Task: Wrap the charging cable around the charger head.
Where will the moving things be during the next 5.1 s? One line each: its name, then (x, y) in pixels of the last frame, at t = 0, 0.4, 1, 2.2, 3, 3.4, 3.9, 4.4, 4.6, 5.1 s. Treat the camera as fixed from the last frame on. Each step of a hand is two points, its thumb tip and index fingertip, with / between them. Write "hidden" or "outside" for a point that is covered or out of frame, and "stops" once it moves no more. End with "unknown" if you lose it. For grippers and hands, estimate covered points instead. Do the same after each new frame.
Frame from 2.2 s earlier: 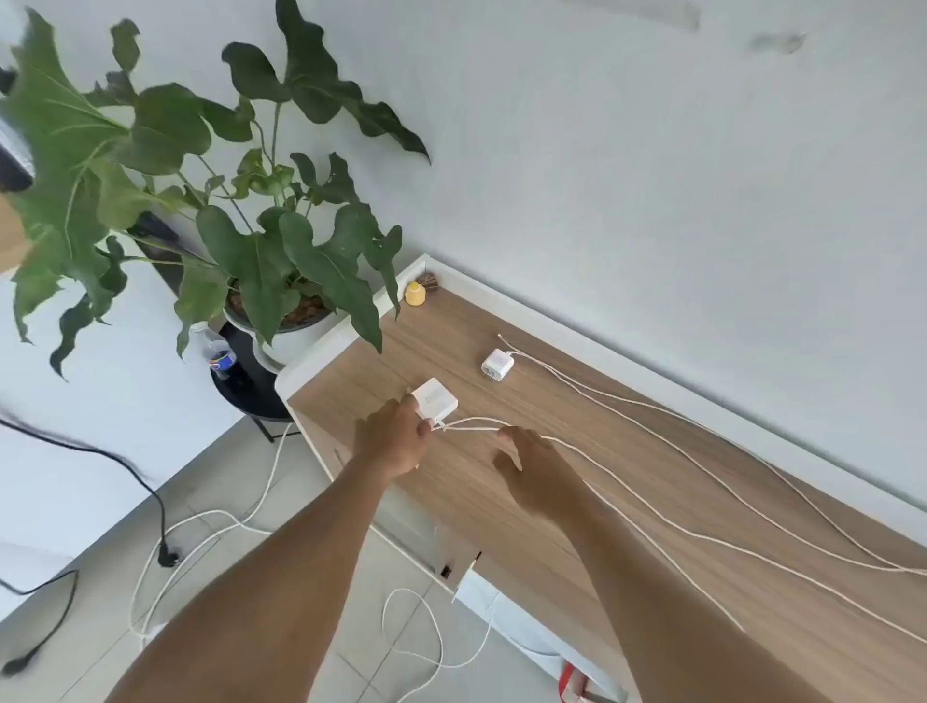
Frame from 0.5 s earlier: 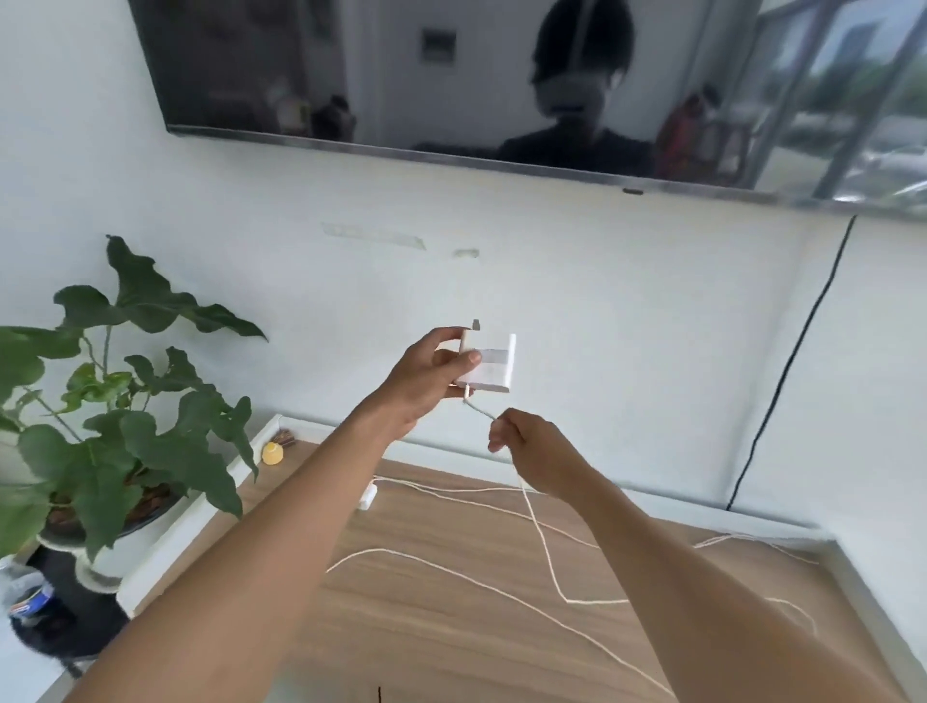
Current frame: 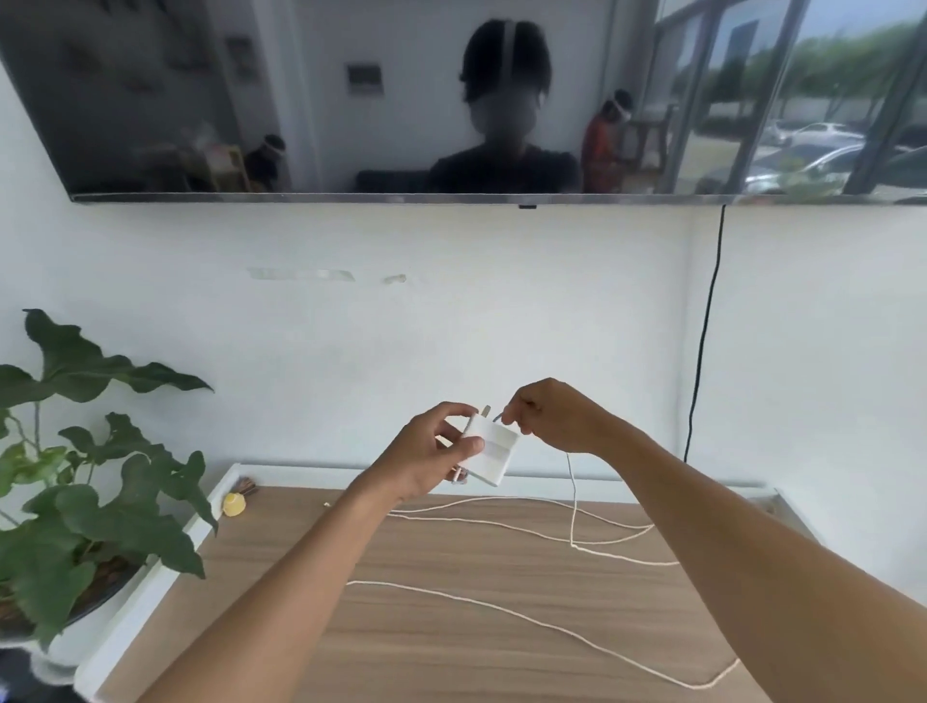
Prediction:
large white charger head: (488, 448) (483, 456) (450, 430) (453, 470) (437, 469) (425, 438) (429, 421) (436, 423) (441, 422) (432, 425)
white charging cable: (574, 522) (559, 526) (534, 629) (576, 536) (571, 521) (546, 544) (494, 635) (599, 570) (598, 569) (500, 639)
left hand: (481, 441)/(478, 416) (477, 453)/(482, 446) (443, 423)/(448, 433) (441, 459)/(450, 457) (430, 454)/(428, 455) (419, 426)/(424, 432) (415, 416)/(428, 434) (424, 416)/(433, 435) (425, 416)/(439, 432) (412, 419)/(429, 431)
right hand: (524, 408)/(507, 428) (496, 421)/(488, 439) (458, 438)/(439, 428) (488, 465)/(482, 479) (456, 433)/(460, 447) (441, 412)/(438, 429) (436, 446)/(418, 439) (444, 460)/(432, 447) (454, 468)/(443, 469) (433, 469)/(431, 476)

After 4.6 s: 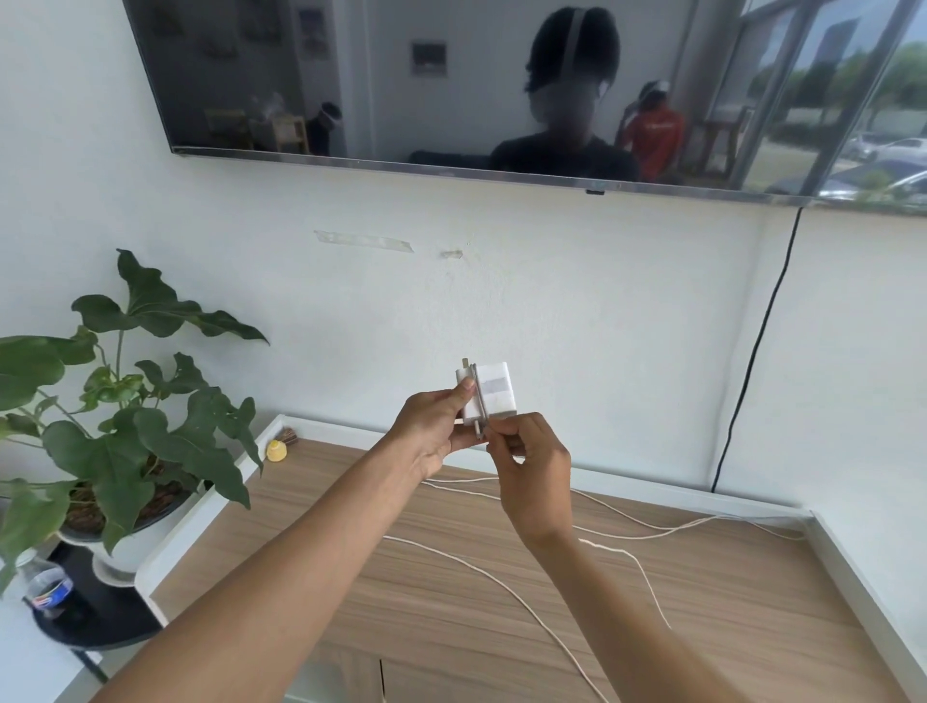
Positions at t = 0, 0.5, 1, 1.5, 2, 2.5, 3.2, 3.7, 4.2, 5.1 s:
large white charger head: (488, 391) (479, 393) (474, 445) (465, 459) (472, 426) (468, 421) (476, 400) (476, 410) (463, 446) (454, 418)
white charging cable: (623, 552) (518, 601) (581, 505) (611, 530) (537, 554) (481, 571) (490, 578) (484, 577) (476, 574) (462, 565)
left hand: (475, 382)/(485, 400) (463, 383)/(476, 398) (464, 427)/(471, 443) (457, 443)/(457, 455) (459, 416)/(470, 423) (469, 414)/(474, 410) (463, 394)/(474, 397) (461, 400)/(478, 402) (453, 423)/(469, 425) (445, 401)/(453, 409)
right hand: (498, 434)/(489, 433) (478, 433)/(475, 438) (500, 450)/(490, 460) (489, 421)/(490, 432) (499, 394)/(482, 400) (494, 403)/(473, 406) (475, 435)/(476, 449) (473, 450)/(472, 460) (494, 427)/(485, 442) (491, 389)/(488, 409)

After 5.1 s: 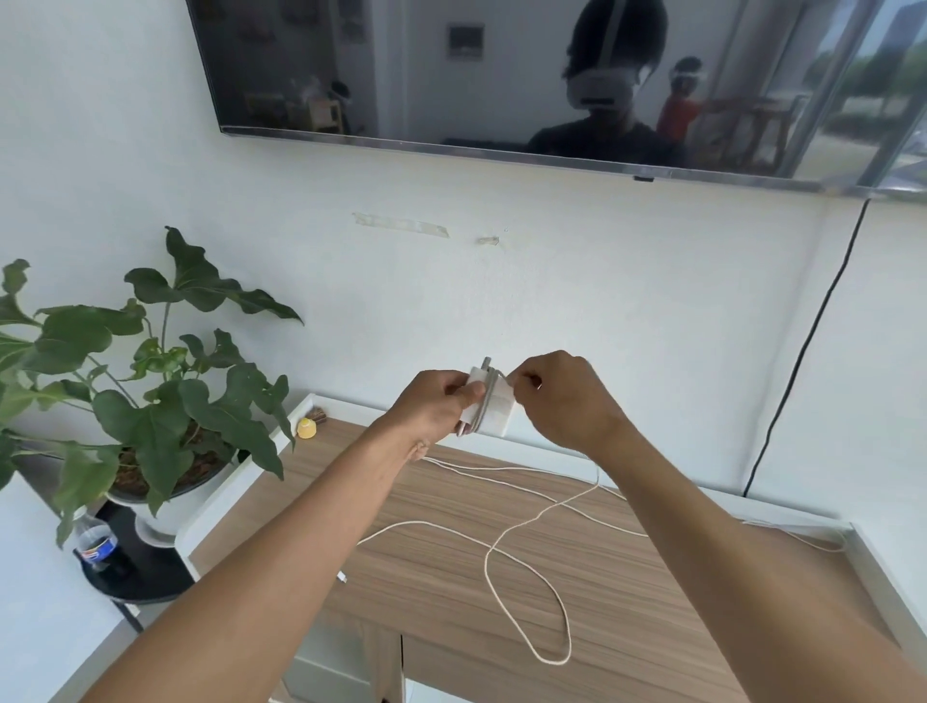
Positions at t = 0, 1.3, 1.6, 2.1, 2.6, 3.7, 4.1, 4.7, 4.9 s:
large white charger head: (488, 403) (502, 388) (501, 418) (492, 435) (497, 397) (497, 381) (493, 428) (483, 446) (485, 426)
white charging cable: (492, 548) (496, 543) (514, 539) (556, 553) (570, 551) (508, 533) (527, 518) (551, 527) (558, 516)
left hand: (480, 386)/(487, 394) (485, 374)/(501, 384) (486, 399)/(501, 413) (489, 416)/(490, 418) (488, 384)/(486, 390) (480, 371)/(490, 389) (484, 410)/(488, 416) (478, 428)/(473, 427) (480, 405)/(469, 407)
right hand: (529, 376)/(524, 396) (498, 425)/(504, 442) (516, 432)/(515, 439) (511, 409)/(525, 424) (528, 371)/(516, 386) (510, 419)/(509, 424) (518, 430)/(525, 445) (517, 432)/(527, 437) (521, 404)/(517, 423)

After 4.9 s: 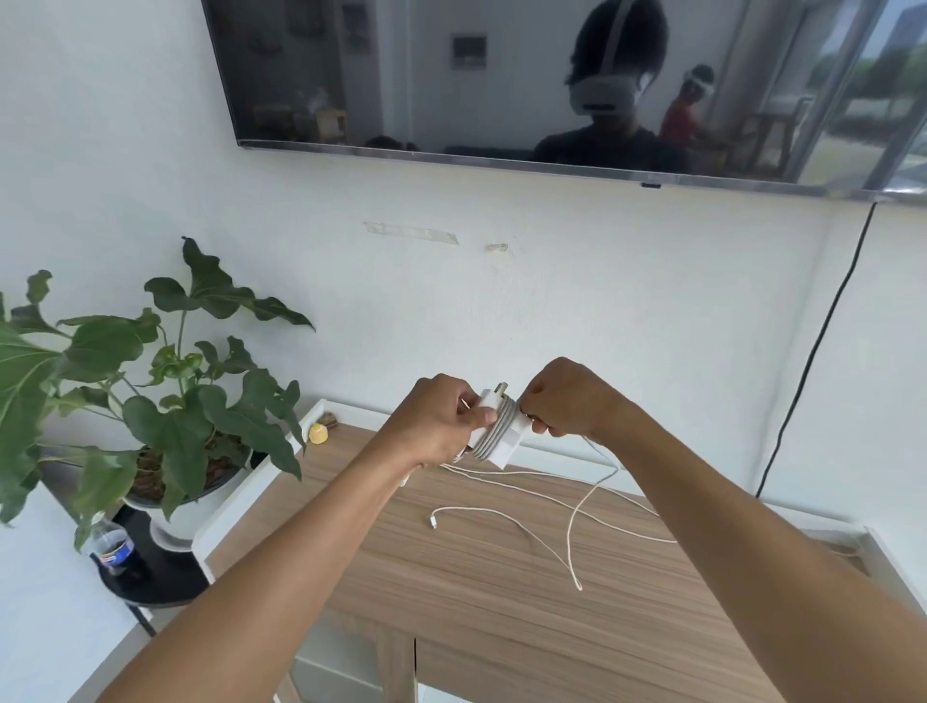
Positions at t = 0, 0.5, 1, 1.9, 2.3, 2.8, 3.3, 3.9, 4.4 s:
large white charger head: (498, 429) (506, 407) (495, 387) (508, 448) (501, 463) (492, 412) (500, 386) (508, 396) (503, 395)
white charging cable: (572, 517) (561, 519) (494, 387) (505, 448) (500, 464) (494, 411) (502, 387) (507, 396) (502, 396)
left hand: (493, 409)/(483, 410) (498, 394)/(491, 403) (479, 375)/(483, 394) (500, 427)/(503, 431) (498, 444)/(493, 447) (483, 393)/(478, 409) (483, 372)/(487, 387) (495, 380)/(496, 394) (488, 381)/(491, 394)
right hand: (534, 407)/(531, 426) (530, 383)/(527, 405) (517, 418)/(509, 419) (540, 440)/(528, 454) (531, 444)/(540, 453) (523, 401)/(509, 412) (534, 443)/(522, 438) (520, 459)/(513, 454) (523, 458)/(519, 461)

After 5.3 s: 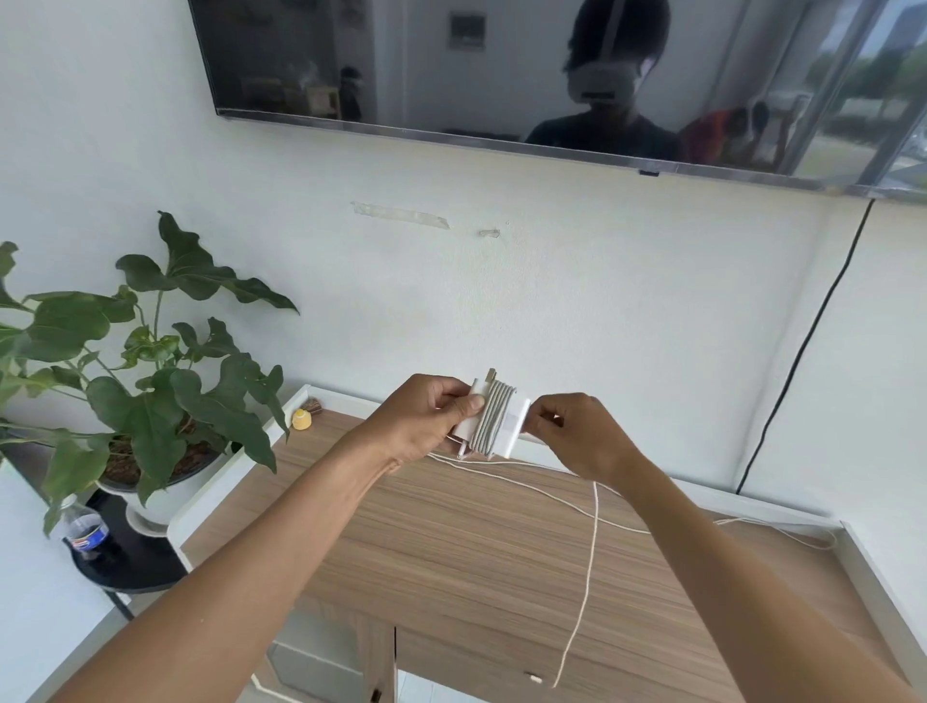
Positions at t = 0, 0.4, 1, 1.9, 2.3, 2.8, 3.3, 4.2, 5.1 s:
large white charger head: (492, 417) (483, 440) (485, 410) (492, 430) (490, 447) (493, 428) (498, 429) (483, 416) (498, 464)
white charging cable: (492, 417) (483, 440) (485, 411) (491, 431) (490, 447) (494, 427) (501, 428) (488, 415) (495, 465)
left hand: (480, 400)/(487, 406) (473, 421)/(476, 423) (472, 392)/(473, 416) (481, 413)/(484, 423) (483, 427)/(480, 436) (480, 408)/(479, 427) (488, 411)/(484, 427) (465, 407)/(477, 428) (482, 446)/(493, 457)
right hand: (522, 417)/(523, 435) (522, 425)/(519, 436) (511, 414)/(502, 425) (528, 422)/(527, 439) (520, 419)/(520, 432) (533, 411)/(528, 436) (562, 403)/(557, 419) (522, 409)/(516, 429) (535, 458)/(529, 478)

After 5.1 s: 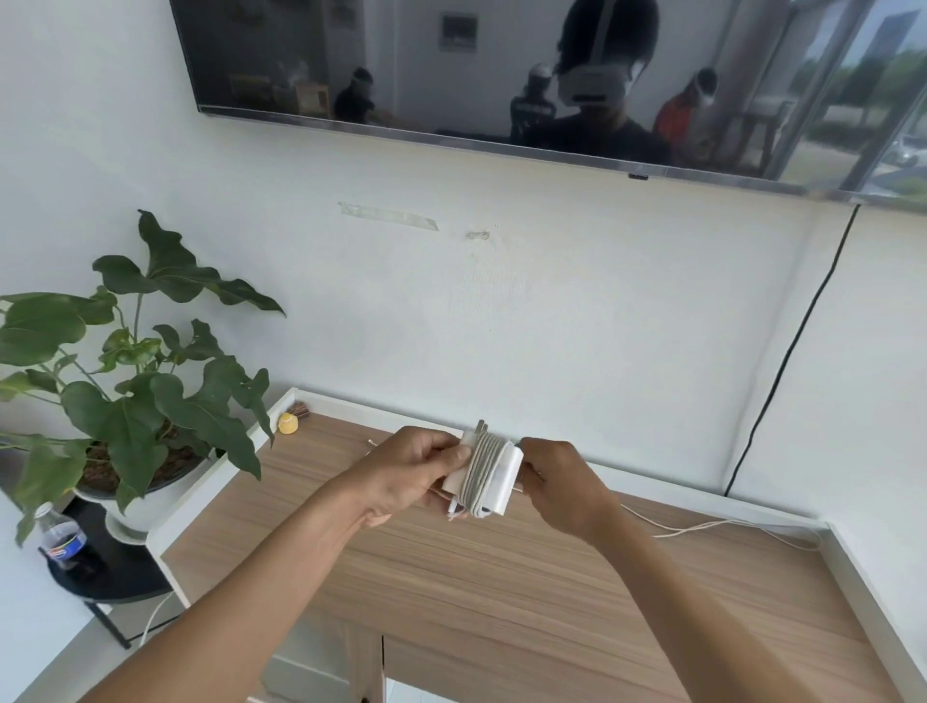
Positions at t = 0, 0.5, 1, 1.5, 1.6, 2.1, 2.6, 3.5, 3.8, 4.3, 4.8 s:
large white charger head: (485, 471) (478, 485) (495, 478) (491, 473) (491, 476) (486, 448) (486, 449) (480, 450) (479, 453) (478, 448) (475, 456)
white charging cable: (482, 473) (481, 486) (500, 478) (499, 470) (499, 473) (497, 444) (495, 447) (489, 445) (488, 449) (485, 446) (480, 453)
left hand: (469, 453)/(481, 464) (466, 465)/(467, 477) (478, 462)/(485, 483) (476, 461)/(484, 479) (476, 463)/(479, 479) (475, 440)/(471, 450) (474, 438)/(470, 449) (476, 444)/(463, 455) (473, 450)/(461, 459) stops
right hand: (523, 464)/(518, 485) (518, 459)/(504, 472) (527, 472)/(518, 452) (528, 464)/(522, 453) (526, 465)/(522, 457) (527, 431)/(523, 428) (520, 441)/(515, 437) (490, 457)/(501, 439) (486, 459)/(499, 444) (479, 459)/(496, 419) (504, 440)/(495, 434)

